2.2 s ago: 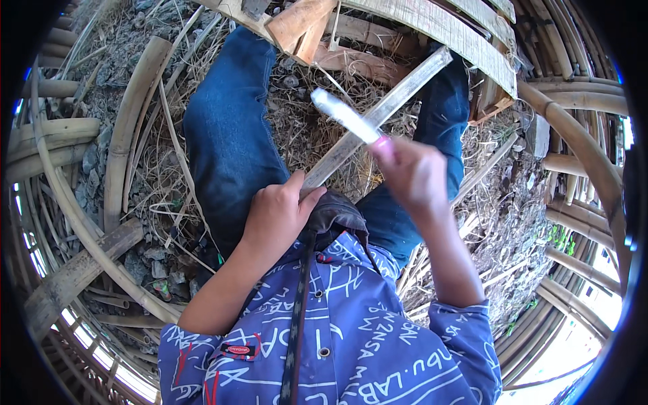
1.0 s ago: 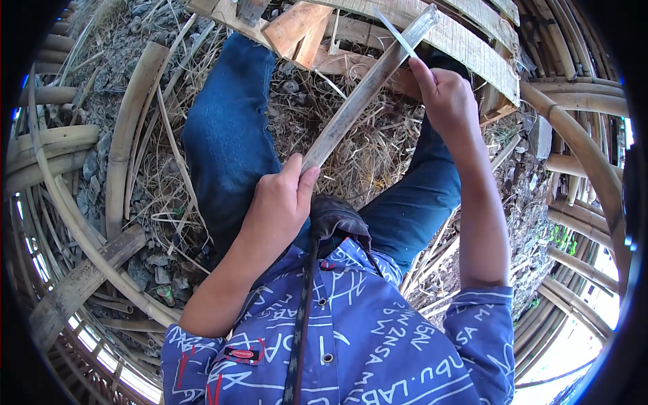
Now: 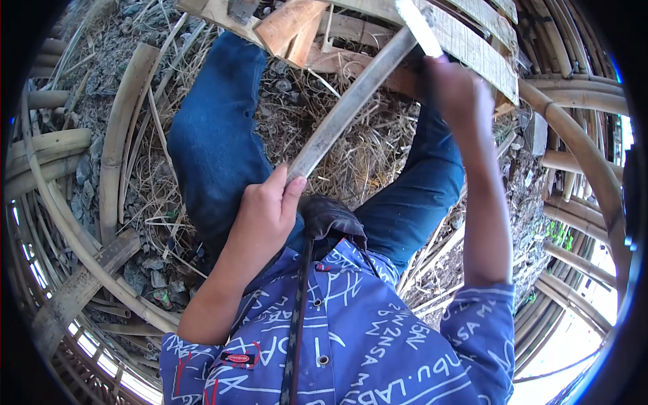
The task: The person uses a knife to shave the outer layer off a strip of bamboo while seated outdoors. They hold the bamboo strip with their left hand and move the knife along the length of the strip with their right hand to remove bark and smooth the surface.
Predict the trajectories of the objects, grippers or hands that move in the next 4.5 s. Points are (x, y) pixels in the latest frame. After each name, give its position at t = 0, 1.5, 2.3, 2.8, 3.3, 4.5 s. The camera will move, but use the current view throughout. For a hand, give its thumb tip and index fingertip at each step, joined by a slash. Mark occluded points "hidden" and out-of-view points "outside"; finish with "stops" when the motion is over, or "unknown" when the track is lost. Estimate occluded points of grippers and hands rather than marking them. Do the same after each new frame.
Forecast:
knife with pink handle: (428, 43) (391, 51) (384, 62) (346, 99) (339, 123) (367, 81)
right hand: (421, 60)/(440, 86) (408, 63)/(423, 94) (395, 72)/(406, 99) (350, 119)/(375, 133) (374, 114)/(391, 130) (364, 107)/(382, 125)

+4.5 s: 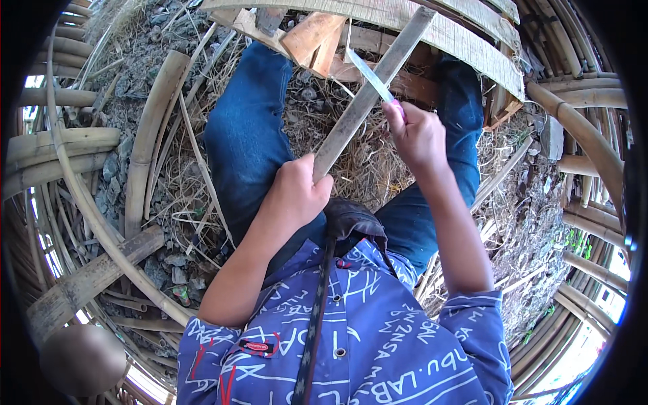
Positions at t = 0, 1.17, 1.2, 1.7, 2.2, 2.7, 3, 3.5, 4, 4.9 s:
knife with pink handle: (381, 87) (404, 56) (422, 49) (429, 44) (425, 44) (422, 96) (369, 117) (433, 81) (380, 96) (399, 114)
left hand: (319, 174)/(314, 172) (320, 176)/(314, 178) (319, 177)/(313, 178) (318, 177)/(312, 180) (316, 178)/(310, 183) (340, 174)/(328, 173) (336, 168)/(337, 170) (332, 161)/(326, 179) (326, 167)/(320, 168) (330, 167)/(310, 163)
right hand: (379, 110)/(397, 127) (411, 69)/(419, 86) (413, 67)/(421, 86) (421, 58)/(424, 81) (424, 50)/(427, 84) (424, 104)/(407, 129) (373, 131)/(381, 152) (428, 91)/(433, 115) (395, 104)/(396, 144) (416, 121)/(404, 155)

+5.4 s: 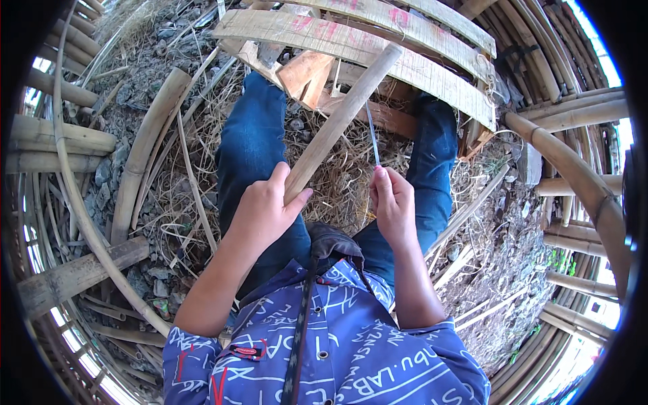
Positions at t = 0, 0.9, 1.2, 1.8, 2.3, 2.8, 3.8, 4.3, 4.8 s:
flat bamboo strip: (339, 122) (344, 119) (341, 119) (343, 117) (348, 113) (352, 113) stops
knife with pink handle: (376, 150) (367, 138) (376, 133) (392, 137) (389, 141) (333, 143) (381, 106) (360, 98) (354, 97)
left hand: (307, 189)/(284, 179) (311, 184)/(288, 177) (311, 184)/(288, 176) (312, 183)/(289, 177) (307, 178)/(293, 177) (300, 174)/(295, 182) (300, 167)/(290, 186) stops
right hand: (373, 169)/(366, 180) (392, 153)/(391, 138) (395, 153)/(391, 139) (403, 157)/(396, 148) (395, 156)/(382, 165) (337, 156)/(347, 174) (379, 116)/(382, 140) (364, 110)/(370, 135) (367, 102)/(372, 125)

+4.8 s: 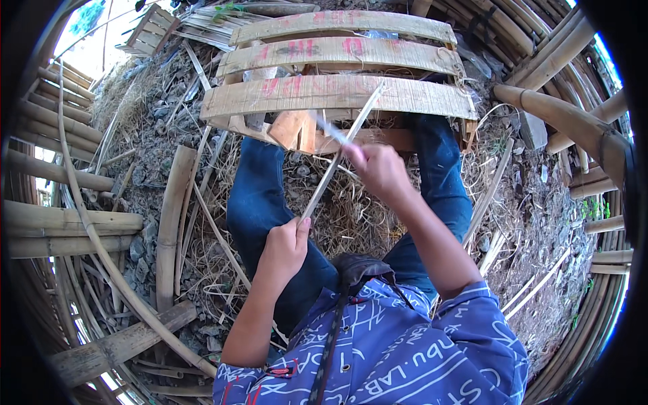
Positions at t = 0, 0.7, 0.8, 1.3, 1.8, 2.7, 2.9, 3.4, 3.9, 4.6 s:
knife with pink handle: (338, 137) (374, 97) (376, 103) (380, 127) (320, 175) (326, 180) (338, 136) (370, 107) (374, 98) (338, 153)
right hand: (350, 138)/(363, 155) (379, 106)/(395, 131) (384, 110)/(399, 132) (379, 135)/(387, 159) (332, 182)/(353, 194) (332, 181)/(357, 194) (340, 158)/(364, 176) (365, 130)/(386, 151) (368, 112)/(391, 138) (337, 163)/(360, 187)

